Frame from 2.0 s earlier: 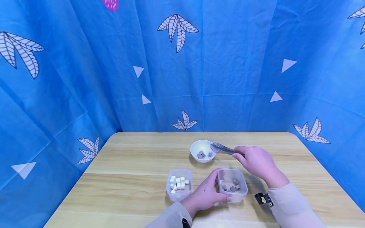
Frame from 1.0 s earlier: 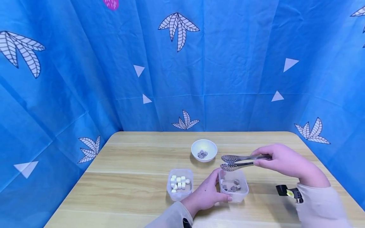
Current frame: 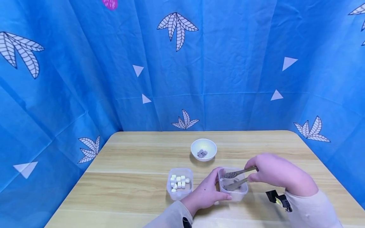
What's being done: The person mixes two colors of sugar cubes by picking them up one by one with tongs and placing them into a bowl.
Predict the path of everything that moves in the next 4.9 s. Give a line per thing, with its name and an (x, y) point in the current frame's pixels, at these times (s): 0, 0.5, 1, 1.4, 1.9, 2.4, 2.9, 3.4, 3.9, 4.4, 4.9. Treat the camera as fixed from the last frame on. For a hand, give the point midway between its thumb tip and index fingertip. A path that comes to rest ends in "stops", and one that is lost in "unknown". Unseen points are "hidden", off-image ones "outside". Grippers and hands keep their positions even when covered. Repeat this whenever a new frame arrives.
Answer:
metal tongs: (241, 177) (241, 176) (239, 178) (240, 176) (241, 176) (242, 163) (231, 147) (226, 148) (228, 149) (234, 150) (244, 165)
brown sugar cube: hidden hidden hidden hidden hidden (225, 169) (215, 148) (213, 147) (206, 156) stops
right hand: (245, 178) (246, 177) (244, 180) (245, 178) (246, 177) (248, 165) (237, 150) (231, 153) (233, 153) (241, 152) (249, 164)

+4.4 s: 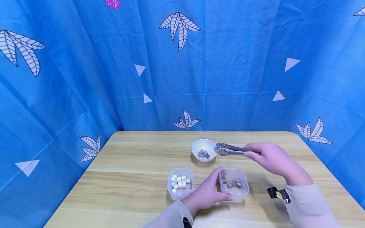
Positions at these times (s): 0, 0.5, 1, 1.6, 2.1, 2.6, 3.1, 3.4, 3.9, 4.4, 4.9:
metal tongs: (235, 150) (245, 165) (241, 173) (238, 177) (240, 174) (245, 161) (235, 151) (234, 151) (234, 151) (238, 151) (244, 159)
brown sugar cube: hidden hidden hidden hidden hidden (222, 162) (217, 149) (217, 150) (209, 154) stops
right hand: (242, 152) (250, 165) (244, 174) (241, 178) (244, 174) (253, 161) (241, 154) (240, 153) (239, 153) (243, 153) (250, 158)

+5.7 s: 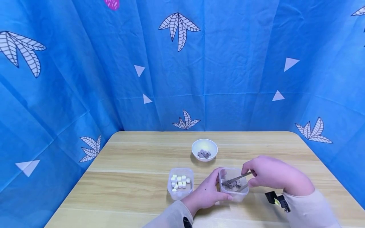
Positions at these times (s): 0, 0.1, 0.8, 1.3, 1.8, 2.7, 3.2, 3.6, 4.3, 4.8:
metal tongs: (240, 181) (239, 180) (238, 177) (240, 173) (241, 175) (240, 173) (243, 164) (236, 150) (232, 150) (236, 150)
brown sugar cube: hidden hidden hidden hidden hidden hidden (222, 166) (217, 147) (210, 154) (210, 154)
right hand: (244, 182) (243, 182) (241, 178) (244, 173) (245, 175) (243, 174) (248, 166) (242, 153) (236, 153) (241, 153)

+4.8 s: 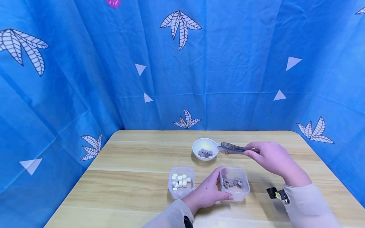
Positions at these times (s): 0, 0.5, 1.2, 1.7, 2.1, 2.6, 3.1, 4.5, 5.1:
metal tongs: (237, 149) (246, 166) (243, 177) (242, 178) (242, 179) (244, 176) (245, 161) (235, 149) (241, 152)
brown sugar cube: hidden hidden hidden hidden hidden (226, 181) (224, 164) (211, 155) (211, 155)
right hand: (242, 152) (251, 166) (247, 177) (246, 179) (245, 180) (249, 176) (251, 162) (239, 152) (247, 153)

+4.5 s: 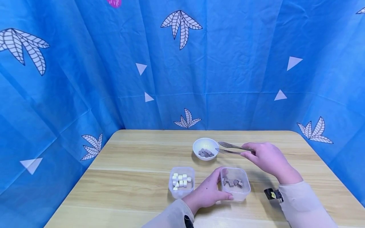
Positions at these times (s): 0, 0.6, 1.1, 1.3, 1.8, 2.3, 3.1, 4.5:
metal tongs: (236, 149) (242, 152) (247, 169) (246, 171) (241, 174) (241, 174) (242, 172) (233, 147)
brown sugar cube: hidden hidden hidden hidden hidden hidden (226, 175) (217, 144)
right hand: (240, 152) (247, 153) (253, 168) (250, 170) (244, 174) (244, 174) (247, 172) (239, 151)

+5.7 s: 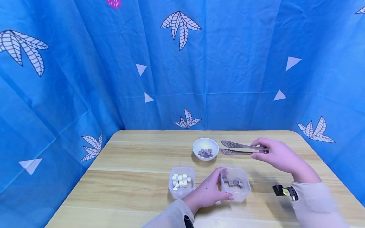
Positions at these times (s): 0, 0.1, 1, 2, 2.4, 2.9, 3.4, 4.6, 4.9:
metal tongs: (243, 149) (245, 151) (243, 175) (242, 175) (244, 176) (248, 169) (241, 155) (233, 148) (236, 148)
brown sugar cube: hidden hidden hidden hidden (228, 182) (228, 174) (219, 156) (210, 154) (210, 154)
right hand: (249, 151) (252, 153) (250, 179) (248, 177) (249, 177) (253, 171) (246, 156) (238, 152) (241, 152)

